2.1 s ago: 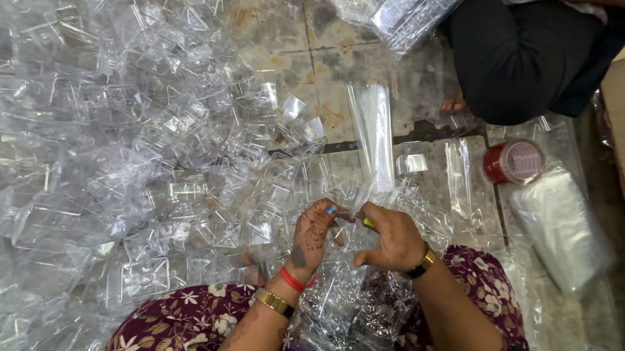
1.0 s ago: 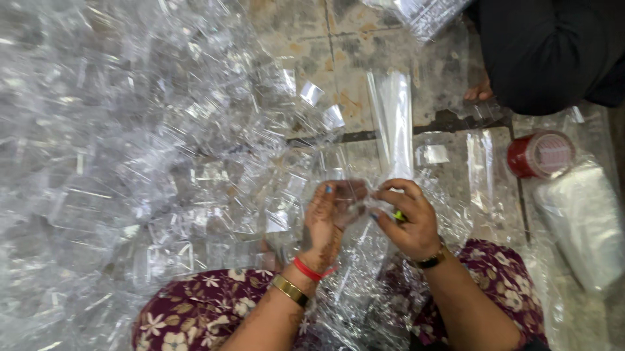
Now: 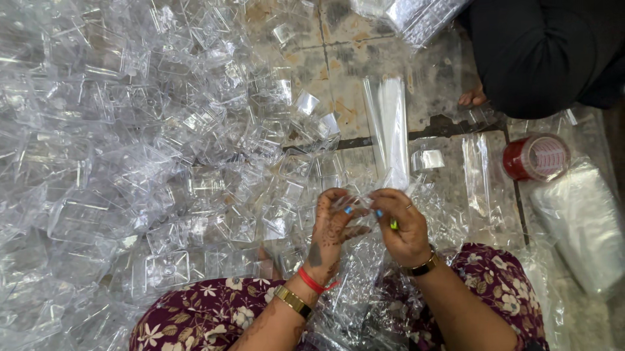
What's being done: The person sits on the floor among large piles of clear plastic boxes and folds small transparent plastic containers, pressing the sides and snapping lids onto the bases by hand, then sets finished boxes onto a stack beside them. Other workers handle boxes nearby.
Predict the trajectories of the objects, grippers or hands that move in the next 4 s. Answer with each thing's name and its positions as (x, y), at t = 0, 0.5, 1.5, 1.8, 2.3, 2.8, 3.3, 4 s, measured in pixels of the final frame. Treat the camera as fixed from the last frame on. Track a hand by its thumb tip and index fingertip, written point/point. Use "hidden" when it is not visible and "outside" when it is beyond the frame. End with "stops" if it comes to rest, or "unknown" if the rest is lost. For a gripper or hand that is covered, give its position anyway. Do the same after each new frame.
left hand: (348, 208)/(344, 192) (360, 225)/(339, 195) (358, 220)/(339, 192) (359, 218)/(338, 189) (361, 215)/(339, 180) (349, 214)/(355, 192) (349, 210)/(360, 200) (342, 204)/(355, 197)
right hand: (383, 213)/(375, 204) (373, 214)/(366, 206) (367, 217)/(371, 214) (370, 216)/(370, 206) (359, 237)/(368, 191) (363, 239)/(366, 201) (374, 240)/(369, 204) (374, 232)/(369, 205)

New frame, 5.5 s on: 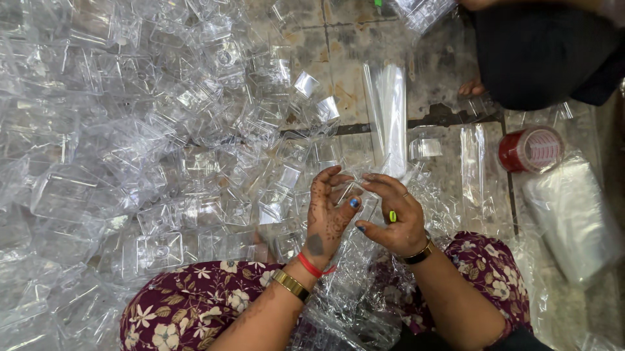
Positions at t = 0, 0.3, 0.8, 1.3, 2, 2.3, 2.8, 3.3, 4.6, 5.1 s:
yellow-green utility knife: (393, 216) (398, 213) (392, 211) (387, 214) (396, 206) (408, 193) (385, 199) (369, 209) (386, 217) (376, 223)
small clear plastic box: (354, 194) (361, 191) (360, 193) (355, 193) (340, 191) (332, 173) (345, 189) (340, 193) (349, 202) (323, 189)
left hand: (359, 201)/(339, 167) (363, 209)/(330, 166) (361, 209)/(348, 175) (347, 197)/(339, 177) (315, 174)/(323, 161) (310, 179)/(319, 156) (326, 197)/(338, 173) (327, 194)/(333, 176) (332, 204)/(340, 195) (297, 178)/(307, 163)
right hand: (360, 224)/(373, 201) (363, 215)/(381, 191) (363, 223)/(385, 208) (355, 224)/(362, 179) (361, 214)/(380, 170) (419, 178)/(409, 169) (384, 200)/(376, 195) (356, 221)/(366, 208) (346, 238)/(374, 225) (347, 220)/(370, 218)

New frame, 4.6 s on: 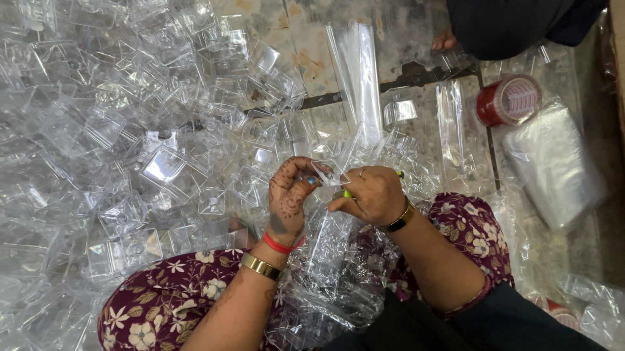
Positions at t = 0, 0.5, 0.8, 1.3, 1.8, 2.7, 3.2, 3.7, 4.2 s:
yellow-green utility knife: (367, 186) (356, 194) (358, 190) (367, 191) (357, 169) (343, 195) (354, 177) (357, 182) (358, 189)
small clear plastic box: (328, 175) (300, 166) (305, 163) (313, 172) (293, 182) (304, 181) (334, 191) (335, 190) (334, 186)
left hand: (311, 180)/(318, 170) (271, 157)/(282, 140) (268, 159)/(275, 138) (284, 157)/(301, 145) (256, 168)/(283, 162) (273, 183)/(275, 179) (315, 185)/(314, 170) (323, 188)/(318, 174) (324, 180)/(316, 167)
right hand: (328, 212)/(357, 196) (326, 194)/(350, 190) (331, 194)/(339, 176) (341, 194)/(336, 191) (357, 170)/(345, 168) (333, 204)/(347, 201) (340, 222)/(348, 170) (348, 217)/(354, 179) (345, 203)/(357, 187)

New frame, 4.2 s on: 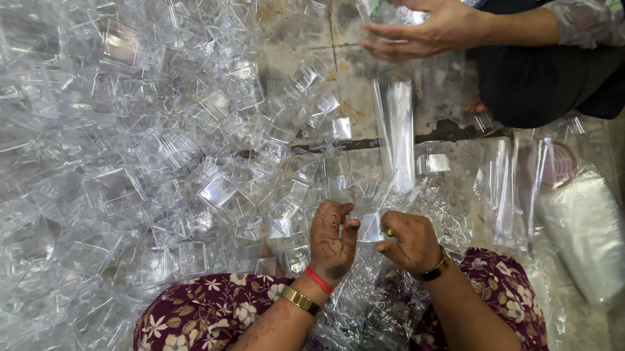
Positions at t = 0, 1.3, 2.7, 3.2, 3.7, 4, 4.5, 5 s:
yellow-green utility knife: (390, 232) (421, 198) (418, 203) (417, 202) (416, 203) (410, 198) (393, 208) (393, 210)
small clear plastic box: (367, 226) (389, 192) (387, 192) (386, 192) (384, 194) (363, 193) (355, 216) (354, 219)
left hand: (359, 220)/(352, 207) (372, 189)/(372, 196) (369, 190)/(373, 193) (367, 189)/(373, 192) (366, 191)/(371, 193) (339, 179)/(351, 180) (340, 184)/(357, 193) (340, 185)/(357, 196)
right hand: (377, 245)/(388, 230) (410, 178)/(407, 183) (406, 182)/(403, 186) (406, 182)/(401, 186) (404, 182)/(401, 188) (396, 193)/(390, 190) (379, 243)/(386, 197) (379, 244)/(388, 202)

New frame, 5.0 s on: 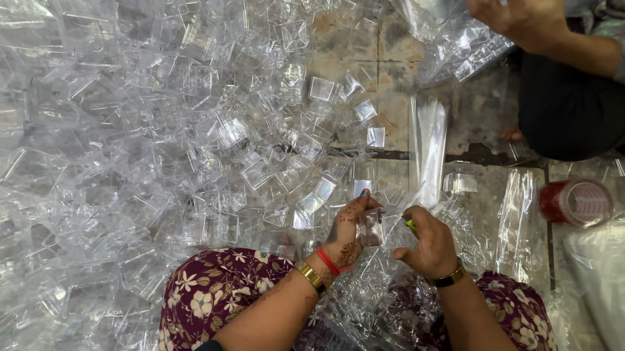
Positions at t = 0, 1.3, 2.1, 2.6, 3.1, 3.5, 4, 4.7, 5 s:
yellow-green utility knife: (411, 224) (415, 232) (414, 240) (416, 237) (417, 237) (416, 240) (415, 238) outside (366, 346)
left hand: (362, 193)/(376, 207) (363, 192)/(375, 209) (358, 188)/(371, 202) (355, 189)/(373, 203) (356, 191)/(375, 206) (358, 190)/(376, 207) (360, 184)/(380, 205) (301, 160)/(277, 139) (286, 170)/(274, 144)
right hand: (393, 254)/(407, 217) (396, 255)/(413, 231) (396, 243)/(415, 242) (403, 251)/(413, 236) (399, 247)/(409, 229) (393, 252)/(406, 206) (391, 236)/(403, 213) outside/(442, 339) (333, 350)/(349, 296)

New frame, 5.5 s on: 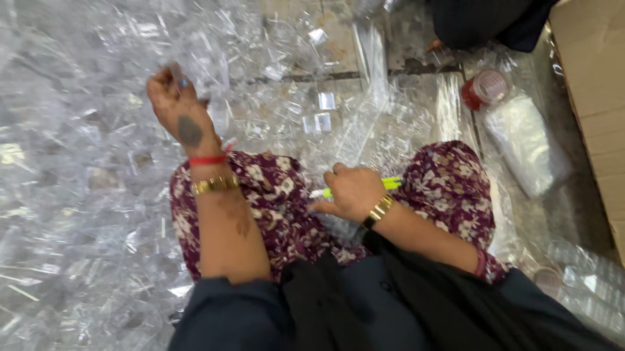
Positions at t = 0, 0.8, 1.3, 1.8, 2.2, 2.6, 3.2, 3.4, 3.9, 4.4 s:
yellow-green utility knife: (356, 189) (386, 170) (384, 174) (396, 150) (396, 156) (396, 156) (401, 158) (399, 150) (392, 156) (396, 160)
larger clear plastic box: (190, 80) (343, 136) (331, 143) (348, 161) (349, 167) (348, 166) stops
left hand: (183, 76)/(172, 66) (309, 116)/(346, 86) (284, 142)/(320, 103) (337, 137)/(360, 148) (342, 139)/(354, 155) (341, 141)/(353, 157) (340, 136)/(355, 146) (337, 133)/(354, 144) (343, 137)/(355, 148) (338, 131)/(355, 143)
right hand: (313, 209)/(333, 184) (357, 171)/(368, 125) (369, 183)/(376, 171) (348, 233)/(363, 151) (341, 226)/(359, 153) (340, 225)/(361, 154) (344, 219)/(376, 162) (352, 221)/(377, 150) (338, 215)/(363, 154) (340, 209)/(371, 164)

